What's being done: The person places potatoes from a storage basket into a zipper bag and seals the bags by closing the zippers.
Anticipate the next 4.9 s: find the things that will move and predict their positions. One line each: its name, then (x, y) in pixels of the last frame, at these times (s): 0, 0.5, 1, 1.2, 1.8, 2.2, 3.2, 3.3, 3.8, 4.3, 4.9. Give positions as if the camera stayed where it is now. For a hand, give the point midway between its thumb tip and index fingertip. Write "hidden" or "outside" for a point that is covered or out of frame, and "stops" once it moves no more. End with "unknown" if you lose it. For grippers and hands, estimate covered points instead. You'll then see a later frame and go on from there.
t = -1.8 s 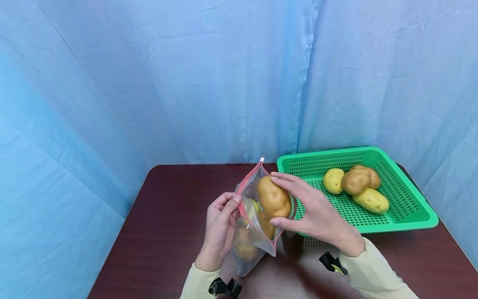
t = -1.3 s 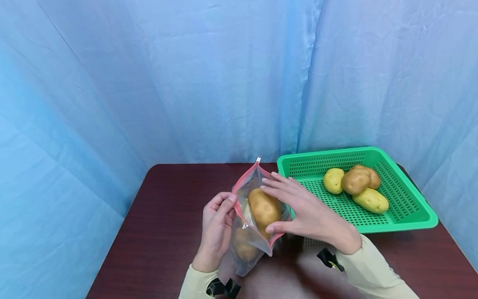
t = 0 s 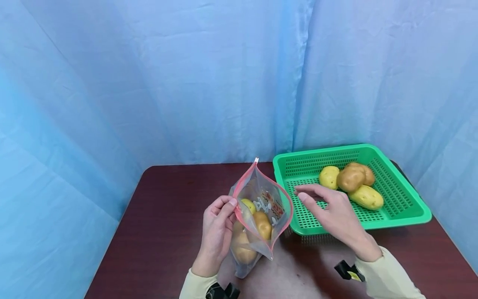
right hand: (301, 191) (335, 192) (355, 184) (358, 181) (355, 172) (351, 171) (345, 175) (344, 175) (344, 177) (343, 176) (344, 169)

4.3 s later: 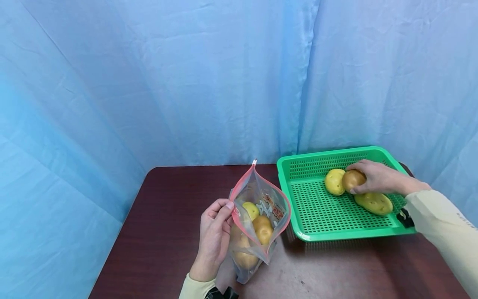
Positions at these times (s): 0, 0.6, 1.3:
plump brown potato: (356, 181) (354, 174) (344, 177)

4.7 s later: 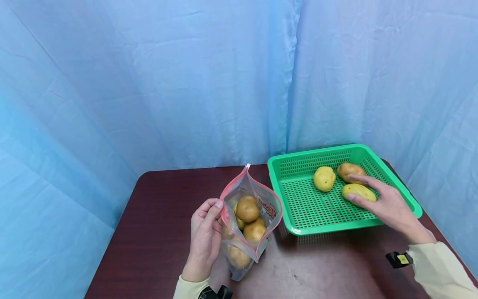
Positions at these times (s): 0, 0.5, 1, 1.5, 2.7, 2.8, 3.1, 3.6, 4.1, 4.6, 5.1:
right hand: (351, 186) (356, 184) (356, 185) (353, 187) (352, 193) (352, 193) (351, 194) (351, 196) (355, 190) (361, 188) (357, 186)

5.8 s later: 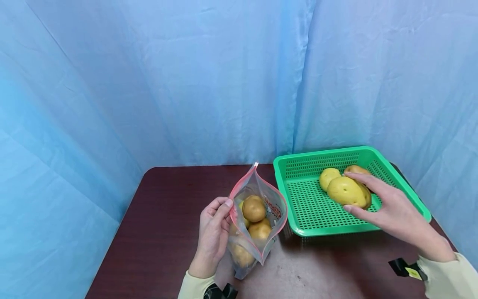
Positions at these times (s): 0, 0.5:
long yellow potato: (349, 193) (334, 196)
right hand: (348, 191) (333, 196)

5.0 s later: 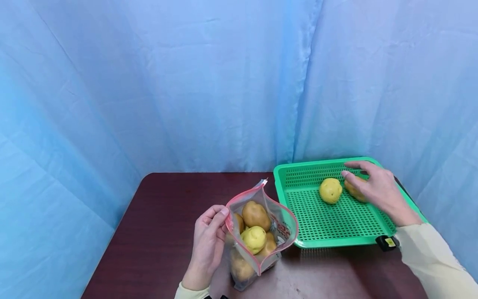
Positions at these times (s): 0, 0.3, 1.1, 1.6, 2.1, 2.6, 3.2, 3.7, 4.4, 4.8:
oblong brown potato: (358, 189) (358, 189) (358, 189) (358, 189) (358, 189) (359, 196) (359, 191) (370, 179) (365, 185) (359, 188)
right hand: (347, 170) (351, 166) (354, 169) (356, 173) (353, 178) (349, 188) (352, 185) (362, 173) (362, 177) (358, 181)

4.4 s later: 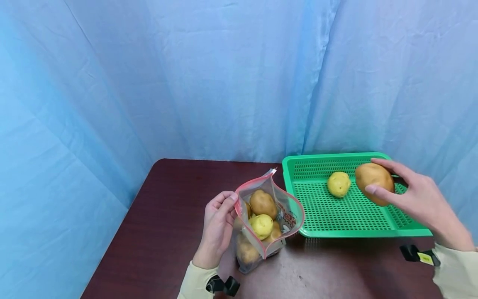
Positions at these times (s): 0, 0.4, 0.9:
oblong brown potato: (375, 183) (369, 186) (355, 191)
right hand: (373, 174) (368, 177) (356, 183)

